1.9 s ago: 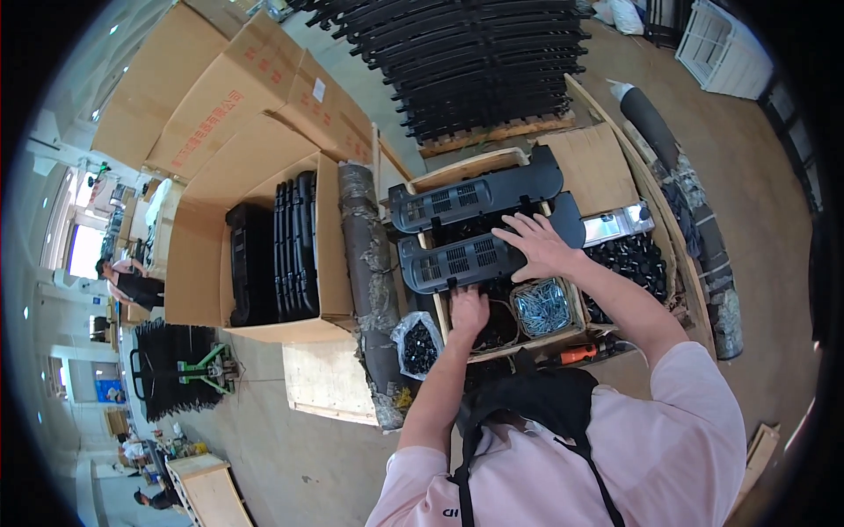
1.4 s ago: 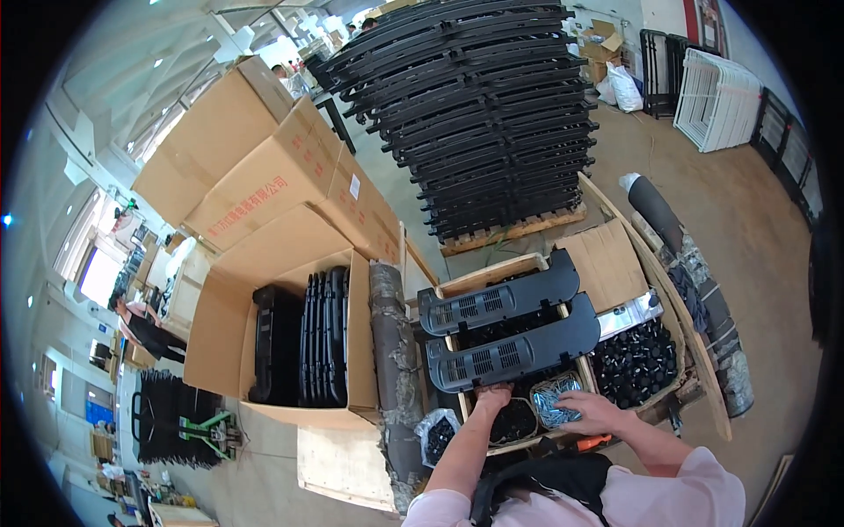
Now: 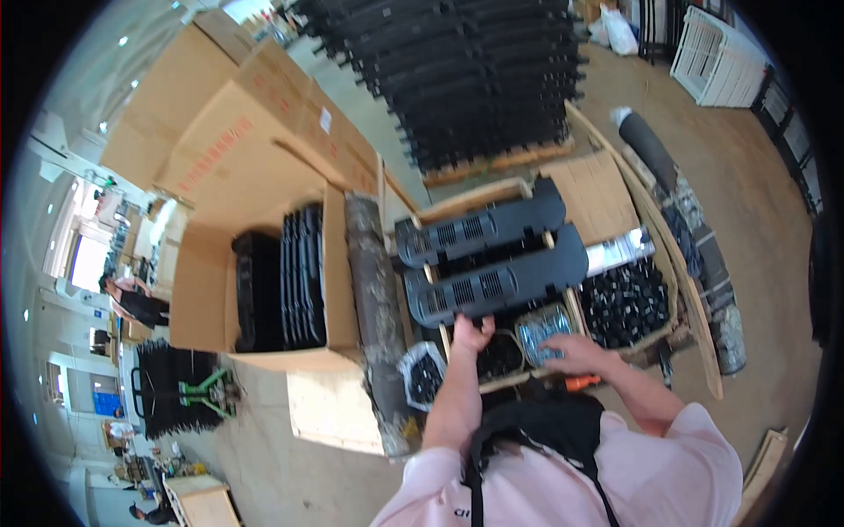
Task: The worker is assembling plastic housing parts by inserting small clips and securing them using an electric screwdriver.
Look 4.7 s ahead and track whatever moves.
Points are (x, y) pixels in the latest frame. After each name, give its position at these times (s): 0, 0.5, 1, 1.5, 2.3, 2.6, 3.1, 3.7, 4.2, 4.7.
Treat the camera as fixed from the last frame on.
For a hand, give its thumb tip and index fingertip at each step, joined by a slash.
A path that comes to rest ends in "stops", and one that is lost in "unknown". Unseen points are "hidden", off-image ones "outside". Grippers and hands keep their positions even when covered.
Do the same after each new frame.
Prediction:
handful of small black clips: hidden hidden hidden hidden (509, 353) (505, 352) (513, 354) (519, 350) (517, 347) (490, 331)
handful of silver metal pins: hidden hidden hidden hidden (555, 342) (537, 329) (539, 337) (531, 344) (528, 341) (501, 325)
left hand: (474, 300)/(487, 303) (490, 313)/(484, 303) (502, 325)/(492, 308) (509, 340)/(511, 344) (501, 335)/(512, 337) (499, 339)/(509, 336) (512, 345)/(519, 340) (524, 350)/(525, 342) (523, 349)/(521, 339) (496, 335)/(491, 323)
right hand: (553, 367)/(548, 350) (552, 368)/(547, 351) (554, 353)/(550, 337) (549, 351)/(543, 343) (549, 332)/(547, 338) (544, 319)/(537, 323) (535, 330)/(532, 331) (529, 342)/(530, 343) (530, 342)/(534, 339) (506, 328)/(507, 323)

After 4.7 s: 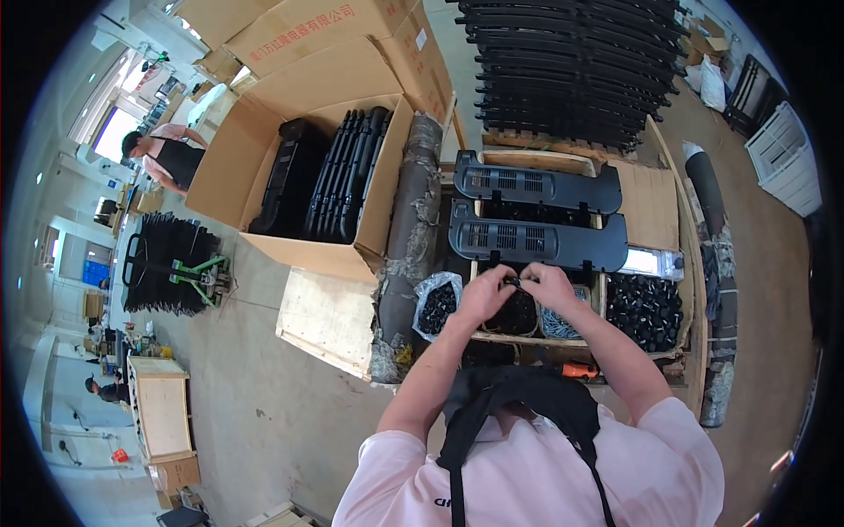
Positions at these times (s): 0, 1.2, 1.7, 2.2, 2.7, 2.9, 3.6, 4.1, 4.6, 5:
handful of small black clips: (509, 282) (500, 266) (538, 289) (548, 288) (548, 288) (553, 283) (582, 267) (558, 273) (552, 290) (554, 289)
handful of silver metal pins: (521, 281) (522, 263) (548, 286) (557, 285) (558, 286) (563, 283) (592, 269) (598, 276) (570, 288) (564, 285)
left hand: (514, 289)/(512, 274) (484, 270)/(483, 263) (537, 292)/(542, 285) (545, 291)/(546, 287) (556, 295)/(555, 286) (555, 294)/(552, 284) (584, 276)/(583, 261) (564, 269)/(562, 263) (550, 283)/(556, 291) (553, 288)/(558, 286)
right hand: (525, 285)/(527, 280) (520, 259)/(511, 256) (551, 282)/(549, 281) (559, 282)/(558, 282) (565, 287)/(562, 287) (564, 287)/(563, 286) (592, 270)/(593, 265) (607, 268)/(599, 264) (578, 283)/(572, 282) (569, 282)/(566, 283)

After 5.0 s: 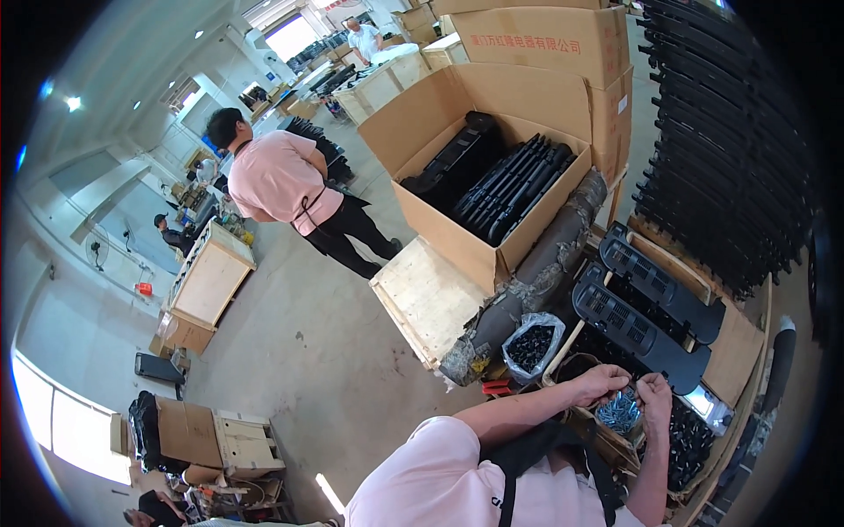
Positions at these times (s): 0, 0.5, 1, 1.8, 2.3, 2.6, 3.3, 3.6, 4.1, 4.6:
handful of small black clips: (628, 381) (628, 381) (628, 373) (624, 324) (626, 279) (623, 280) (612, 284) (612, 293) (654, 313) (675, 329)
handful of silver metal pins: (637, 382) (635, 383) (635, 374) (632, 329) (633, 284) (630, 285) (634, 285) (640, 291) (658, 309) (682, 335)
left hand: (628, 379)/(632, 380) (627, 386)/(629, 383) (627, 376)/(630, 371) (622, 331)/(624, 319) (622, 286)/(629, 275) (620, 287)/(627, 275) (612, 270)/(616, 286) (613, 283)/(616, 287) (651, 308)/(655, 311) (674, 338)/(679, 326)
right hand: (642, 381)/(640, 381) (640, 382)/(635, 378) (640, 376)/(633, 372) (630, 334)/(634, 333) (634, 288)/(636, 286) (631, 288)/(635, 286) (641, 293)/(637, 285) (642, 291)/(638, 287) (667, 308)/(664, 302) (684, 339)/(685, 338)

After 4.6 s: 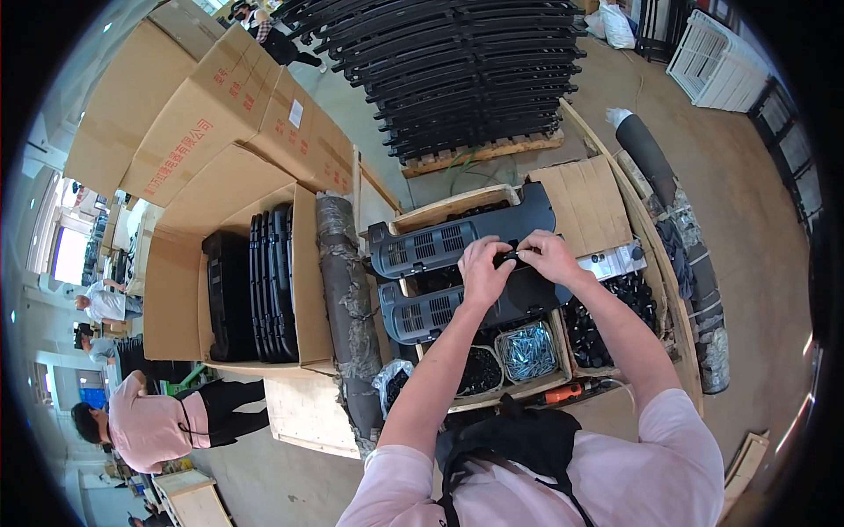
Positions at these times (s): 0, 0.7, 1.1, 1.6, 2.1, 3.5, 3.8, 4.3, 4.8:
orange electric screwdriver: (566, 393) (566, 393) (566, 393) (566, 393) (566, 393) (566, 393) (566, 393) (568, 375) (577, 370)
left hand: (511, 265)/(506, 250) (508, 259)/(503, 233) (435, 293)/(435, 284) (458, 363)/(458, 356) (454, 342)/(454, 341) (472, 340)/(478, 342) (470, 339)/(474, 348) (467, 343)/(473, 342) (471, 342)/(478, 338)
right hand: (521, 255)/(522, 251) (524, 247)/(526, 240) (514, 330)/(512, 325) (477, 368)/(472, 361) (480, 361)/(480, 355) (530, 375)/(530, 372) (569, 402)/(570, 406) (555, 371)/(553, 377) (567, 367)/(562, 370)

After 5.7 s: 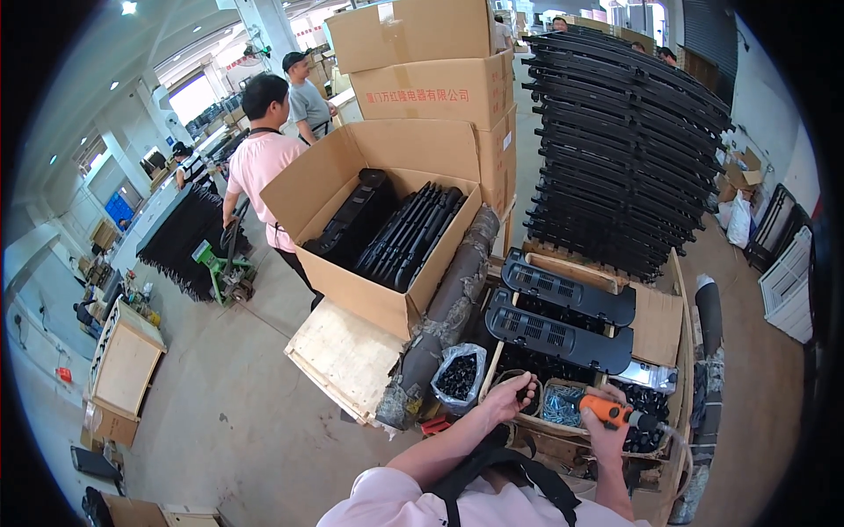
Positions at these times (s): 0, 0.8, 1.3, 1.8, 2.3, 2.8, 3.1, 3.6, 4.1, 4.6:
orange electric screwdriver: (611, 412) (619, 383) (631, 383) (644, 379) (642, 374) (632, 360) (630, 359) (627, 361) (647, 370) (635, 388)
black vented plastic housing: (559, 339) (559, 339) (559, 339) (559, 339) (554, 343) (552, 343) (554, 341) (550, 348) stops
handful of small black screws: (524, 394) (552, 382) (561, 382) (566, 396) (572, 388) hidden hidden hidden (565, 400) (557, 407)
left hand: (527, 374)/(534, 378) (553, 360)/(559, 366) (563, 361)/(571, 366) (571, 374)/(578, 385) (582, 369)/(576, 379) (584, 370)/(579, 382) (584, 369)/(579, 381) (581, 373)/(576, 387) (574, 384)/(572, 395) (565, 392)/(571, 396)
right hand: (584, 413)/(602, 389) (598, 381)/(611, 360) (608, 384)/(621, 366) (624, 379)/(638, 364) (624, 376)/(636, 361) (612, 368)/(619, 356) (611, 368)/(619, 349) (608, 372)/(615, 352) (625, 376)/(636, 355) (618, 392)/(627, 375)

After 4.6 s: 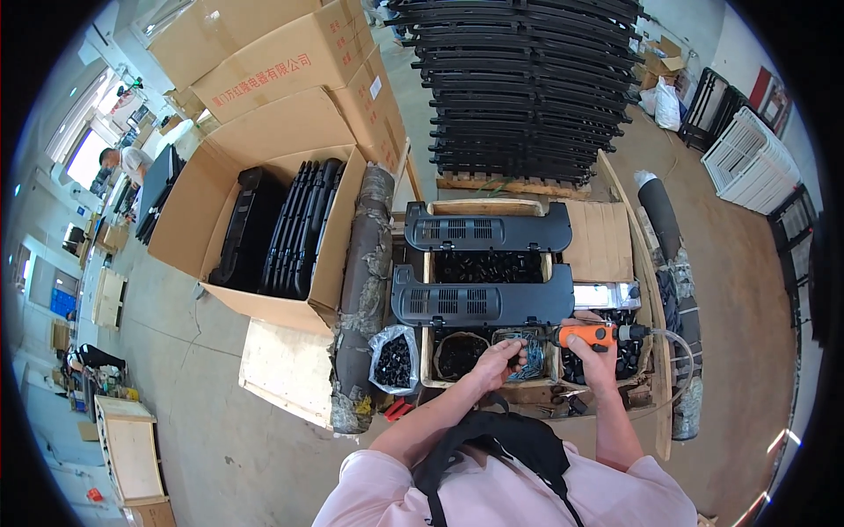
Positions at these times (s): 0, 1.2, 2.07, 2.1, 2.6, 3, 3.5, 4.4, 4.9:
orange electric screwdriver: (591, 336) (579, 353) (577, 329) (577, 329) (569, 323) (562, 318) (551, 309) (548, 327) (539, 332)
handful of small black screws: (513, 360) (516, 356) (507, 344) (507, 344) (508, 344) hidden hidden (483, 357) (485, 357)
left hand: (517, 342)/(525, 343) (515, 333)/(521, 339) (506, 322)/(514, 332) (507, 321)/(513, 332) (508, 321)/(513, 332) (509, 321)/(513, 332) (510, 320)/(515, 332) (481, 339)/(488, 338) (479, 336)/(488, 337)
right hand: (573, 340)/(579, 316) (554, 356)/(565, 329) (555, 332)/(566, 308) (554, 332)/(566, 308) unknown

